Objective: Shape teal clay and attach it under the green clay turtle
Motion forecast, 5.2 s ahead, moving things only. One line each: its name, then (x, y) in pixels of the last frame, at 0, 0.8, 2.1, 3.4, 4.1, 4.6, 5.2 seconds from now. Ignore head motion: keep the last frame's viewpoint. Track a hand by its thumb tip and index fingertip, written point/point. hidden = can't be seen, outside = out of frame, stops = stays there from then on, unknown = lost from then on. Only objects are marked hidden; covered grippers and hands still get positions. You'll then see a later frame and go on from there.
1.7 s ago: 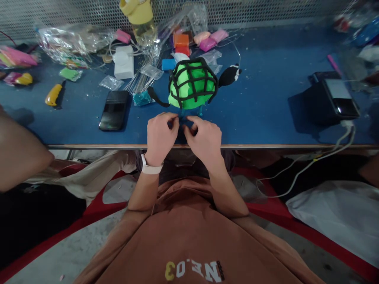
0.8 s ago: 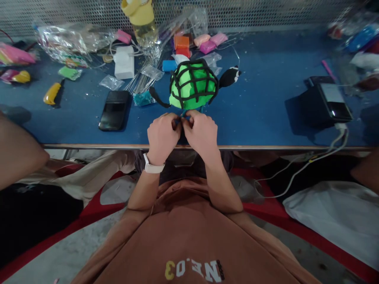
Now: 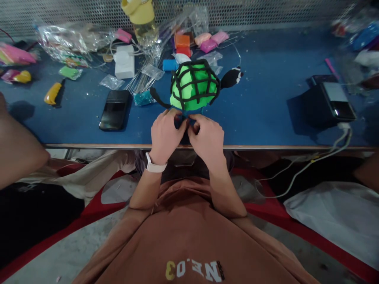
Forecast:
right hand: (193, 126)/(188, 118) (189, 122)/(186, 119) (186, 116)/(188, 122) (189, 120)/(189, 121) (204, 112)/(207, 113) stops

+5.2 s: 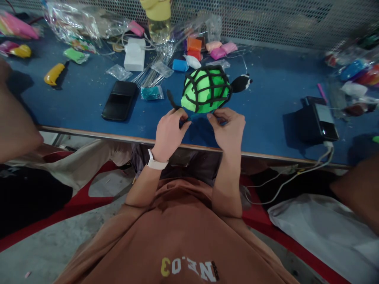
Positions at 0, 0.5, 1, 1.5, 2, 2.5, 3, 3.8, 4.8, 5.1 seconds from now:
right hand: (208, 115)/(210, 117) (209, 115)/(210, 117) (210, 119)/(213, 120) (195, 122)/(190, 121) (196, 123)/(192, 120) (195, 124)/(191, 118) (196, 125)/(190, 120) (196, 124)/(192, 120) (196, 123)/(194, 118) (195, 124)/(196, 117)

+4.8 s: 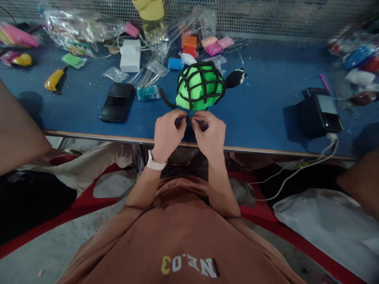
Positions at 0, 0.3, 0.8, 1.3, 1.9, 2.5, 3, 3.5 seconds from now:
left hand: (182, 119)/(188, 117) (181, 122)/(187, 116) (183, 121)/(188, 116) (185, 116)/(189, 117) (186, 116)/(189, 117) (188, 118)/(189, 118) (173, 109)/(170, 100) (179, 111)/(179, 111)
right hand: (193, 121)/(191, 116) (192, 122)/(192, 115) (193, 124)/(199, 128) (195, 122)/(200, 126) (196, 121)/(199, 125) (198, 119)/(202, 124) (231, 83)/(238, 76) (227, 66)/(235, 63)

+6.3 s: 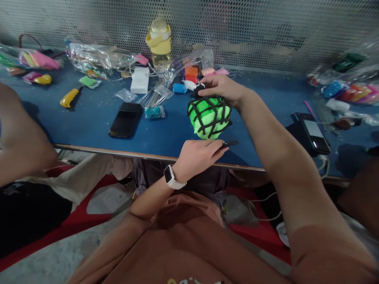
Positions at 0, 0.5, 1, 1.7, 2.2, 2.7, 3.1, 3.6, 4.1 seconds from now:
green and black clay turtle: (209, 117) (203, 114) (204, 115) (205, 113) (203, 114) (208, 105) (203, 104) (204, 107) (203, 108)
left hand: (227, 147)/(218, 148) (226, 139)/(219, 144) (227, 142)/(227, 135) (177, 128)/(178, 130) (183, 127)/(187, 129) (186, 126)/(192, 126) (190, 128)/(194, 130) (191, 130)/(194, 131) (159, 122)/(161, 116)
right hand: (193, 96)/(199, 88) (178, 99)/(182, 90) (180, 96)/(180, 90) (236, 83)/(236, 91) (216, 137)/(220, 136) (222, 124)/(225, 124) (218, 116)/(224, 116) (217, 118)/(223, 118) (229, 128)/(238, 124)

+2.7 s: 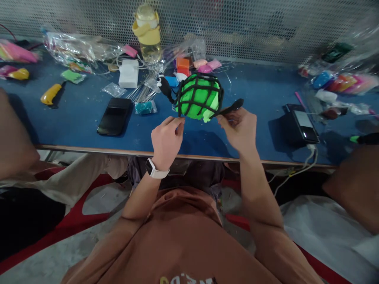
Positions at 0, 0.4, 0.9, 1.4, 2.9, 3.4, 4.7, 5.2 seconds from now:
teal clay in plastic bag: (146, 107) (146, 107) (146, 107) (146, 107) (177, 196) (180, 196) (191, 65) (241, 19)
left hand: (179, 121)/(185, 121) (182, 122)/(187, 124) (184, 125)/(187, 126) (150, 117)/(152, 112) (177, 195)/(180, 192) (183, 192)/(181, 198) (190, 61)/(181, 68) (147, 75)/(136, 71)
right hand: (215, 117)/(218, 117) (211, 110)/(217, 110) (210, 111)/(216, 111) (222, 121)/(231, 117) (181, 198)/(187, 193) (183, 200)/(181, 191) (184, 93)/(191, 76) (252, 33)/(251, 33)

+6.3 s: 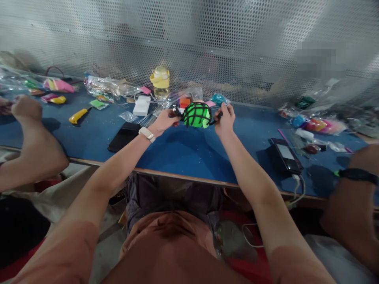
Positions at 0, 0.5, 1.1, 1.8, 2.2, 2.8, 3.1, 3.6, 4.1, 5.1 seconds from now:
teal clay in plastic bag: (220, 99) (238, 91) (181, 138) (177, 138) (178, 138) (178, 134) (178, 136) (176, 134) (176, 136) (167, 121)
left hand: (181, 118)/(178, 116) (170, 120)/(169, 114) (188, 150)/(188, 143) (175, 149)/(175, 146) (174, 146)/(172, 145) (177, 140)/(182, 133) (177, 141)/(182, 133) (175, 139)/(181, 133) (176, 141)/(178, 138) (172, 126)/(168, 126)
right hand: (224, 98)/(224, 106) (243, 95)/(239, 100) (186, 144)/(185, 140) (177, 146)/(178, 144) (181, 141)/(184, 141) (179, 138)/(180, 133) (179, 139)/(182, 138) (179, 138)/(178, 137) (179, 140)/(179, 141) (177, 146)/(175, 144)

